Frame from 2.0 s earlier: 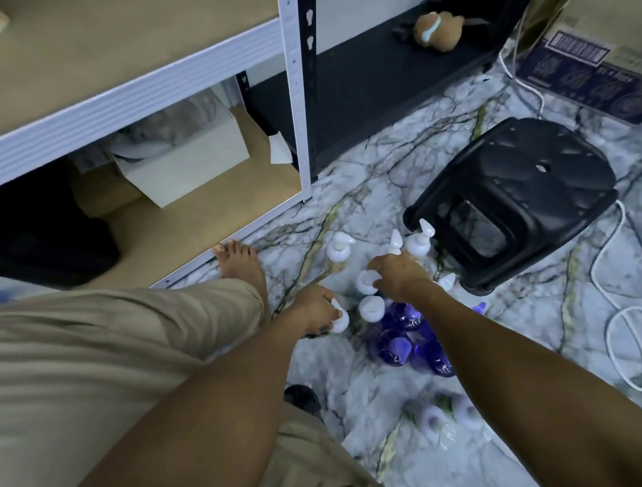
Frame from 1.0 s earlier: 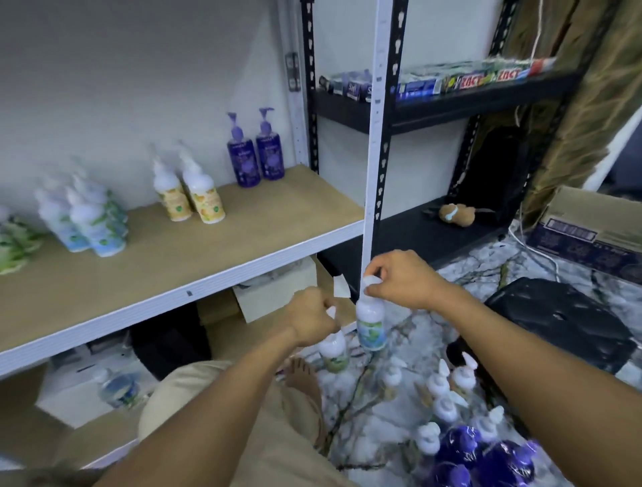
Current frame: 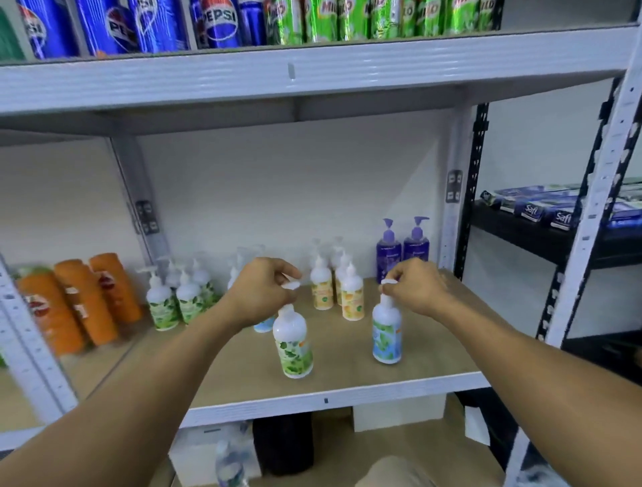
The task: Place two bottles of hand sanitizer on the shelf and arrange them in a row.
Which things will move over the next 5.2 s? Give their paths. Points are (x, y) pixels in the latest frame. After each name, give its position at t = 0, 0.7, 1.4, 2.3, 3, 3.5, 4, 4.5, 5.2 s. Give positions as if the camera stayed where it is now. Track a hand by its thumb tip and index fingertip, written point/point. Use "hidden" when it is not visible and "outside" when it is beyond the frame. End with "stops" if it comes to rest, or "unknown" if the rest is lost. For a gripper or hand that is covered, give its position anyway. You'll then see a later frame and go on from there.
white pump bottle with green label: (293, 341) (274, 332) (274, 332) (270, 332) (232, 330) (153, 328) (153, 317) (151, 315) (143, 316)
left hand: (292, 288)/(298, 276) (268, 290)/(276, 276) (236, 351)/(232, 327) (278, 353)/(269, 330) (245, 347)/(229, 328) (170, 340)/(148, 329) (168, 331)/(145, 320) (169, 331)/(143, 326) (162, 335)/(142, 328)
right hand: (383, 286)/(388, 292) (383, 285)/(384, 278) (301, 341)/(303, 310) (284, 356)/(288, 335) (277, 353)/(283, 334) (268, 354)/(275, 332) stops

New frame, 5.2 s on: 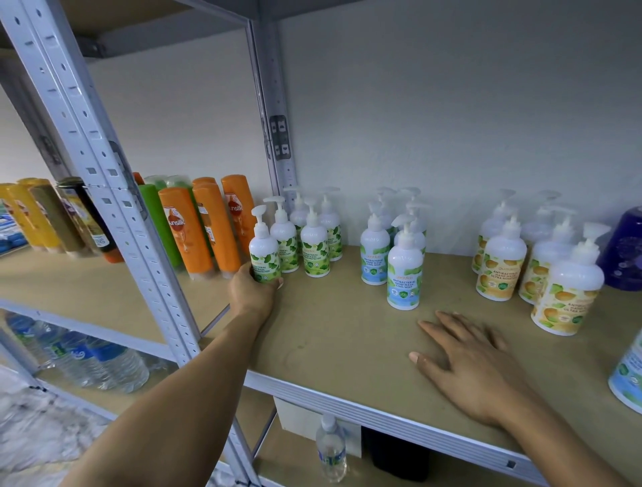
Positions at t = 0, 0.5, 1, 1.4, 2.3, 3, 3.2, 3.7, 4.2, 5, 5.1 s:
white pump bottle with blue label: (630, 376) (630, 376) (630, 376) (630, 376) outside outside outside (478, 342) (355, 309) (357, 272) (361, 271)
left hand: (281, 279)/(263, 265) (279, 278)/(258, 265) (280, 279)/(262, 265) (281, 294)/(252, 274) (439, 385)/(419, 349) outside outside (526, 379)/(496, 331) (386, 324)/(355, 298) (378, 291)/(348, 258) (382, 290)/(352, 258)
right hand: (414, 352)/(420, 316) (419, 351)/(420, 315) (415, 350)/(421, 315) (416, 350)/(424, 318) outside outside outside (556, 390)/(553, 361) (446, 354)/(455, 322) stops

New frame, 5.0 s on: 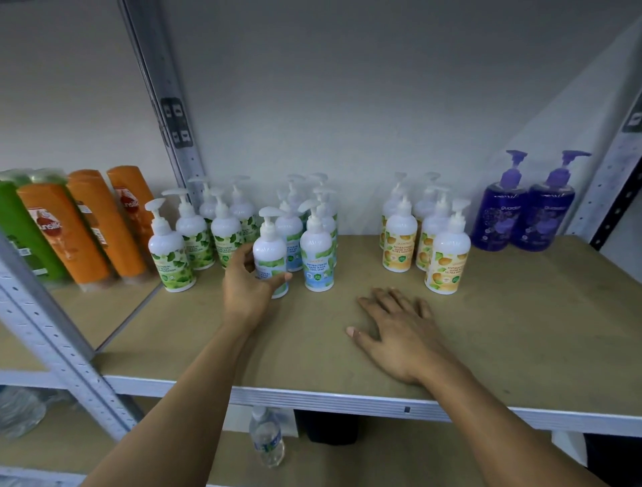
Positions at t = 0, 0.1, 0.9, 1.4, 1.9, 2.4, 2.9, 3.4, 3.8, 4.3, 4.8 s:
white pump bottle with blue label: (271, 261) (276, 259) (279, 257) stops
left hand: (292, 277)/(260, 247) (295, 275)/(265, 247) (296, 280)/(272, 259) (293, 280)/(270, 260) (297, 281)/(272, 263) (296, 282)/(274, 261) (298, 281)/(275, 262) (295, 282)/(276, 263) (301, 293)/(264, 279) (314, 360)/(297, 326) outside
right hand: (350, 325)/(360, 293) (350, 324)/(360, 294) (350, 324)/(359, 294) (350, 324)/(360, 295) (350, 324)/(358, 295) (350, 326)/(358, 295) (350, 325)/(358, 296) (350, 325)/(358, 295) (350, 325)/(365, 292) (390, 365)/(399, 326) outside

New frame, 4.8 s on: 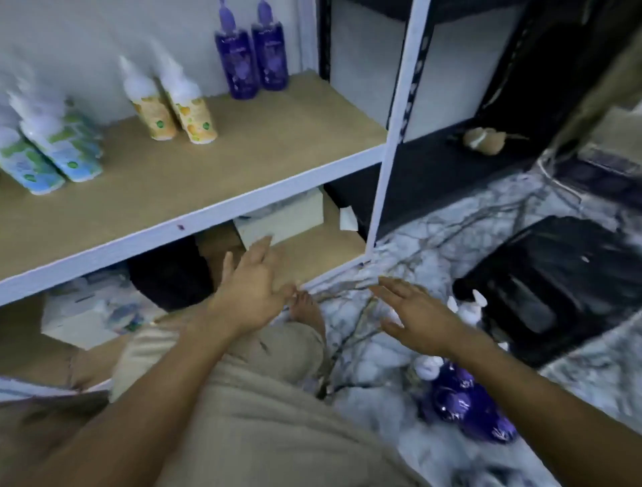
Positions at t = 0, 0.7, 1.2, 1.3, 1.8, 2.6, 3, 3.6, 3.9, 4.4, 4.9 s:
white pump bottle with green label: (426, 369) (441, 364) (444, 369) (444, 367) (438, 355) (264, 248) (161, 210) (118, 185) (112, 173) (112, 144) (112, 147)
white pump bottle with blue label: hidden (493, 360) (492, 361) (492, 359) (496, 350) (322, 221) (211, 138) (183, 138) (189, 140) stops
left hand: (298, 279)/(286, 246) (435, 369)/(436, 348) (438, 372)/(442, 368) (438, 370)/(443, 367) (437, 352)/(440, 352) (268, 207)/(282, 194) (130, 140)/(149, 123) (62, 99)/(83, 82) (51, 85)/(71, 73) (64, 78)/(78, 74) (94, 171)/(68, 142)
right hand: (380, 321)/(372, 287) (500, 361)/(500, 335) (509, 361)/(491, 353) (506, 363)/(494, 358) (506, 340)/(495, 332) (317, 172)/(324, 172) (178, 67)/(197, 72) (153, 95)/(163, 87) (202, 175)/(223, 145) (203, 173)/(221, 151) (201, 173)/(219, 151)

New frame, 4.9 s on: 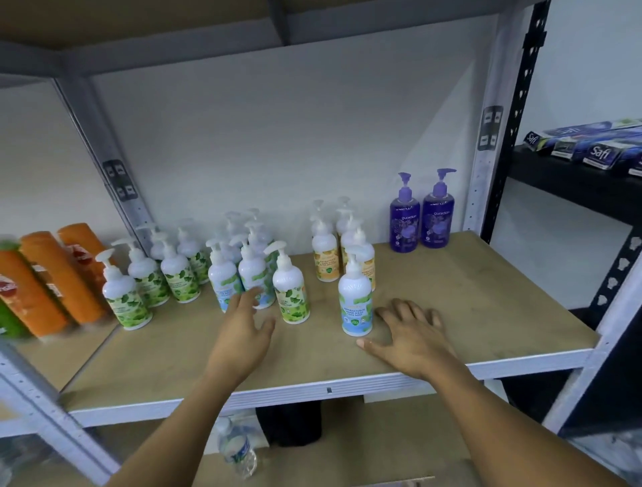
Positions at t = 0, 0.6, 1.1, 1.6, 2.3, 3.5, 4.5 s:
white pump bottle with green label: (290, 291) (290, 291) (290, 291) (289, 292) (221, 316) (163, 295) (158, 292)
left hand: (273, 317)/(264, 289) (273, 351)/(266, 333) (266, 354)/(262, 334) (297, 311)/(286, 288) (236, 330)/(223, 305) (183, 310)/(154, 306) (179, 307)/(157, 306)
right hand: (360, 338)/(376, 310) (354, 352)/(370, 333) (294, 353)/(302, 328) (294, 343)/(301, 318) (273, 336)/(284, 314) (267, 332)/(277, 312) (267, 333)/(277, 311)

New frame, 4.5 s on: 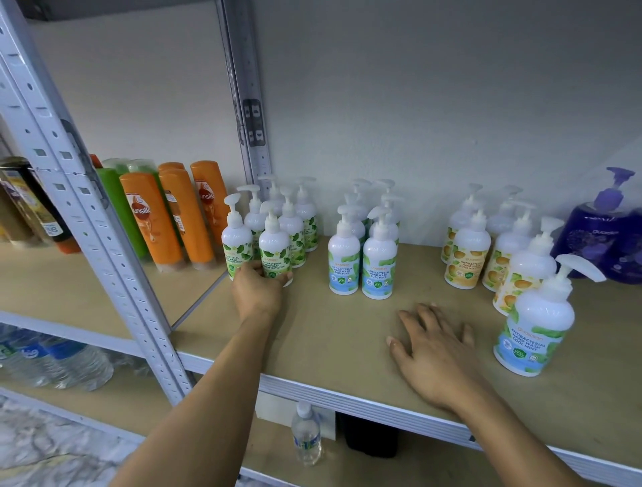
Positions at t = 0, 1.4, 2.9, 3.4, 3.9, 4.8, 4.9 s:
white pump bottle with blue label: (534, 329) (534, 329) (534, 328) (497, 324) (411, 301) (380, 286) (377, 286)
left hand: (291, 272)/(269, 265) (291, 274)/(277, 269) (352, 352)/(334, 314) (351, 352)/(334, 313) (324, 336)/(313, 309) (319, 330)/(308, 304) (319, 330)/(309, 304)
right hand: (392, 334)/(400, 308) (392, 333)/(400, 307) (525, 359)/(554, 329) (478, 354)/(499, 319) (400, 330)/(413, 296) (374, 314)/(390, 279) (372, 313)/(387, 280)

